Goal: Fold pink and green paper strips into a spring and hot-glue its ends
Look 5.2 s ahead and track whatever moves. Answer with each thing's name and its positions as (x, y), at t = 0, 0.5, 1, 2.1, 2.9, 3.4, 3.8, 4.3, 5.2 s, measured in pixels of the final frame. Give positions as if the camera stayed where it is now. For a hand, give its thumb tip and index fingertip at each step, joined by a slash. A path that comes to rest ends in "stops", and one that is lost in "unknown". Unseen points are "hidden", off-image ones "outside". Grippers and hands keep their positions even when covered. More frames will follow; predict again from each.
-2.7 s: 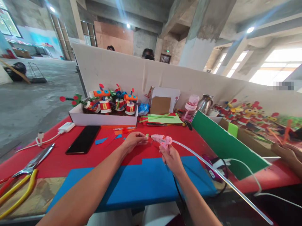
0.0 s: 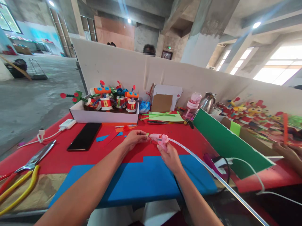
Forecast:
pink and green folded paper spring: (147, 134) (148, 135) (148, 135) (147, 134) (144, 130) stops
pink hot glue gun: (162, 139) (162, 139) (162, 139) (166, 139) (173, 134) stops
left hand: (149, 137)/(147, 135) (149, 137)/(147, 135) (150, 137)/(146, 135) (149, 136)/(146, 133) (146, 131)/(141, 129) (145, 131)/(140, 129) (146, 131)/(141, 129) (147, 132)/(142, 130) (148, 132)/(143, 132)
right hand: (158, 145)/(158, 145) (158, 145)/(157, 143) (158, 145)/(157, 143) (163, 141)/(163, 143) (149, 130)/(150, 131) (152, 132)/(153, 133) (155, 133)/(157, 135) (146, 134)/(147, 131) (147, 132)/(148, 133)

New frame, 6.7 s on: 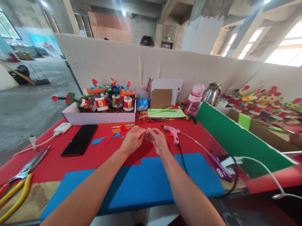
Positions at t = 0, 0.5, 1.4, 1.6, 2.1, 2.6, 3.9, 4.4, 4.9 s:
right hand: (148, 129)/(150, 131) (147, 129)/(150, 127) (144, 133)/(145, 132) (143, 133)/(144, 131) (143, 132)/(146, 132) (144, 132)/(145, 131) (145, 131)/(144, 128) (145, 134)/(144, 131) (144, 134)/(145, 133)

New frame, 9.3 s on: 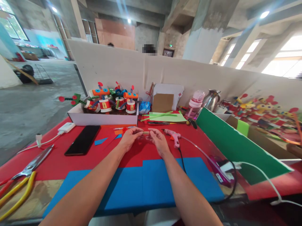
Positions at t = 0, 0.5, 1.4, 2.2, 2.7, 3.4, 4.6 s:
left hand: (145, 132)/(143, 131) (147, 135)/(146, 132) (146, 131)/(144, 131) (145, 130)/(144, 130) (147, 134)/(145, 131) (145, 133)/(144, 130) (145, 137)/(151, 136)
right hand: (150, 132)/(149, 130) (148, 134)/(148, 134) (147, 135)/(148, 133) (148, 134)/(149, 133) (148, 133)/(147, 134) (152, 131)/(151, 131) (145, 137)/(146, 133)

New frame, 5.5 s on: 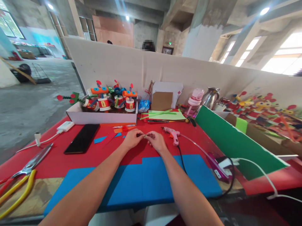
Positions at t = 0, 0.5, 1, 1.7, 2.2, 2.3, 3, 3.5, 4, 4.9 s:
pink and green folded paper spring: (144, 136) (148, 137) (144, 131) (144, 137) (144, 133) (149, 131) (148, 132) (147, 131) (145, 130) (145, 133)
left hand: (144, 135)/(144, 137) (141, 138)/(148, 130) (144, 133)/(143, 132) (140, 138)/(145, 136) (144, 134)/(148, 132) (145, 134)/(147, 128) (145, 133)/(145, 131) (146, 133)/(145, 130) (145, 131)/(143, 130) (146, 134)/(145, 132)
right hand: (144, 136)/(146, 137) (153, 131)/(151, 133) (152, 129)/(153, 131) (156, 126)/(155, 131) (146, 133)/(146, 132) (147, 132)/(148, 131) (147, 133)/(148, 130) (149, 132)/(149, 130) (149, 129)/(149, 129) (146, 133)/(147, 133)

